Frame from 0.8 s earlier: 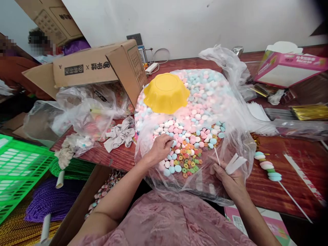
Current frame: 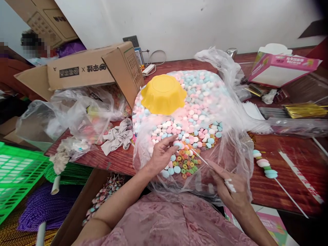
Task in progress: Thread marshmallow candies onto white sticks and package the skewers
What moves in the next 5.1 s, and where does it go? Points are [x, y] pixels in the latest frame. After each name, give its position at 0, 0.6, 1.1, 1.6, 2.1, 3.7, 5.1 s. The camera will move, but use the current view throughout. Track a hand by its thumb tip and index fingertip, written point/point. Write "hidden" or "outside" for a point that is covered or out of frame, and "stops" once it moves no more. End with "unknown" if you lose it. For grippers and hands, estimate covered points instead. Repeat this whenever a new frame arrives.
bunch of white sticks: [230, 186] [210, 178] [208, 174] [216, 166] [222, 179] [207, 176] [226, 170]
white skewer stick with pink and blue candies: [200, 157] [192, 157] [195, 161] [203, 161] [202, 166] [190, 164] [208, 160]
blue and pink marshmallow: [177, 144] [182, 146] [188, 147] [203, 160] [207, 169] [193, 167] [212, 163]
left hand: [179, 148]/[179, 138] [184, 150]/[181, 141] [186, 149]/[192, 144] [197, 165]/[204, 160] [188, 163]/[189, 161] [179, 151]/[177, 148] [185, 148]/[187, 147]
right hand: [211, 175]/[204, 162] [211, 180]/[198, 162] [201, 175]/[194, 160] [202, 167]/[197, 163] [212, 180]/[204, 178] [198, 176]/[190, 170] [214, 171]/[209, 166]

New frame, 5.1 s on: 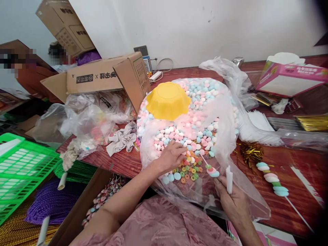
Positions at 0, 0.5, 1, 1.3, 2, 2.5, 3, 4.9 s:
bunch of white sticks: [229, 181] [230, 182] [231, 182] [230, 183] [208, 181] [209, 180] [206, 181] [236, 189]
white skewer stick with pink and blue candies: [210, 169] [210, 169] [210, 169] [209, 169] [194, 167] [195, 168] [197, 170] [214, 173]
blue and pink marshmallow: [214, 173] [213, 173] [213, 173] [212, 173] [197, 170] [198, 171] [198, 172] [216, 174]
pink marshmallow: hidden hidden hidden hidden [181, 149] [183, 150] [191, 161] [208, 166]
left hand: [186, 155]/[188, 154] [177, 150]/[183, 151] [177, 147]/[182, 143] [177, 146]/[179, 149] [183, 153]/[181, 145] [183, 154]/[185, 149] [183, 163]/[195, 160] [200, 177]/[202, 178]

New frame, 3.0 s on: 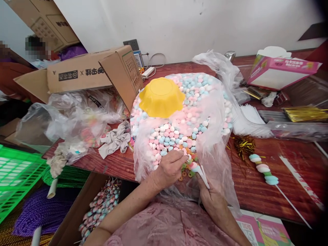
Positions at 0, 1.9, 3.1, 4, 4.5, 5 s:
bunch of white sticks: [203, 177] [232, 183] [211, 191] [210, 184] [208, 175] [215, 176]
white skewer stick with pink and blue candies: [194, 167] [210, 168] [200, 172] [197, 168] [198, 165] [203, 166]
blue and pink marshmallow: [195, 168] [213, 170] [204, 175] [199, 171] [201, 167] [206, 169]
pink marshmallow: [188, 159] [204, 161] [194, 166] [192, 162] [195, 161] [201, 164]
green ring candy: hidden hidden [179, 160] [184, 157] [189, 158] [195, 160]
left hand: [180, 161]/[191, 157] [197, 173]/[200, 174] [183, 163]/[182, 159] [188, 161]/[190, 157] [185, 163]/[187, 159] [164, 160]/[168, 152]
right hand: [197, 179]/[191, 172] [215, 178]/[207, 172] [217, 192]/[200, 175] [203, 183]/[194, 177] [202, 178]/[196, 166] [209, 178]/[204, 168]

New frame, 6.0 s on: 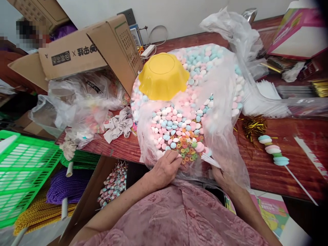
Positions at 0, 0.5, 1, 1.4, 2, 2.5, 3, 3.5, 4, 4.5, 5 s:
bunch of white sticks: [211, 161] [226, 178] [205, 168] [201, 168] [194, 169] [193, 178] outside [327, 187] outside outside outside
white skewer stick with pink and blue candies: [202, 149] [207, 155] [197, 153] [194, 154] [187, 152] [190, 155] [298, 197] [312, 168] [320, 173] [320, 177] outside
clear plastic bag of marshmallows: [191, 111] [191, 111] [191, 111] [191, 111] [191, 111] [191, 111] [222, 115] [193, 116] [188, 115] [180, 114] [189, 112]
blue and pink marshmallow: [207, 152] [211, 158] [201, 156] [198, 157] [190, 156] [192, 162] [297, 208] [317, 178] [323, 185] [323, 188] outside
pink marshmallow: [199, 147] [204, 153] [192, 151] [190, 151] [184, 150] [190, 153] [298, 197] [311, 166] [319, 172] [319, 175] outside
green ring candy: [194, 144] [198, 150] [186, 148] [184, 148] [179, 145] hidden hidden hidden hidden hidden hidden
pink and blue marshmallow: [179, 156] [175, 151] [175, 140] [178, 143] [175, 139] [189, 145] [300, 185] [305, 153] [314, 157] [312, 162] outside
left hand: [180, 163]/[181, 163] [175, 151]/[179, 146] [174, 143]/[175, 135] [179, 146]/[183, 142] [179, 142]/[179, 133] [188, 149]/[194, 136] [267, 164]/[300, 150] [301, 154]/[309, 136] [264, 155]/[277, 135] [248, 128]/[249, 129] [272, 132]/[272, 134]
right hand: [215, 163]/[206, 154] [211, 168]/[204, 157] [211, 168]/[195, 156] [208, 172]/[193, 159] [198, 166]/[184, 158] [202, 171]/[187, 169] [284, 201]/[269, 207] [300, 180]/[304, 179] [305, 185]/[304, 186] [304, 186]/[303, 187] [323, 187]/[327, 192]

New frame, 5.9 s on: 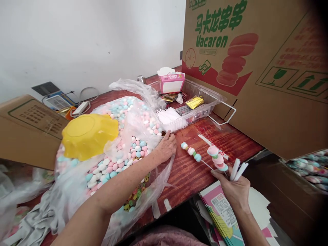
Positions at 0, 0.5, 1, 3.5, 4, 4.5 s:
bunch of white sticks: [238, 172] [217, 169] [207, 165] [165, 159] [156, 167] [158, 168]
white skewer stick with pink and blue candies: [218, 159] [202, 162] [197, 158] [193, 157] stops
blue and pink marshmallow: [222, 167] [207, 167] [201, 164] [195, 159] stops
pink marshmallow: [218, 159] [201, 161] [196, 157] [189, 154] stops
pink and blue marshmallow: [213, 151] [194, 155] [192, 150] [182, 148] stops
left hand: [174, 145]/[172, 145] [178, 153]/[178, 152] [185, 167]/[184, 156] [121, 198]/[123, 193] [125, 197]/[126, 198] [111, 184]/[116, 181]
right hand: [212, 169]/[216, 167] [208, 172]/[208, 169] [197, 168]/[197, 167] [162, 173]/[161, 161] [154, 176]/[155, 166] [157, 178]/[159, 177]

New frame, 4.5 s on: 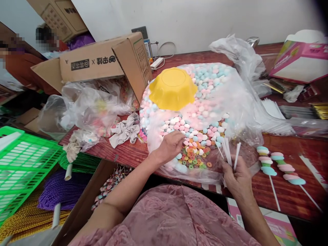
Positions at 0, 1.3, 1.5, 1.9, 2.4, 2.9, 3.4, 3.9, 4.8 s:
bunch of white sticks: [228, 154] [221, 155] [228, 155] [216, 149] [205, 150] [202, 158] [206, 158] [204, 157] [210, 159]
white marshmallow: hidden hidden [191, 137] [190, 143] [187, 148] [187, 141] [185, 141] [184, 141] [193, 143]
left hand: [181, 138]/[185, 139] [190, 140]/[194, 141] [190, 139]/[195, 138] [193, 146]/[193, 141] [192, 149]/[189, 144] [191, 145]/[188, 138] [189, 145]/[185, 137] [187, 143]/[185, 137] [193, 148]/[196, 144]
right hand: [222, 162]/[223, 162] [219, 162]/[214, 160] [220, 161]/[217, 158] [199, 154]/[196, 152] [201, 155]/[198, 151] [200, 168]/[199, 172] [202, 169]/[203, 175] [202, 169]/[201, 175] [205, 169]/[206, 179]

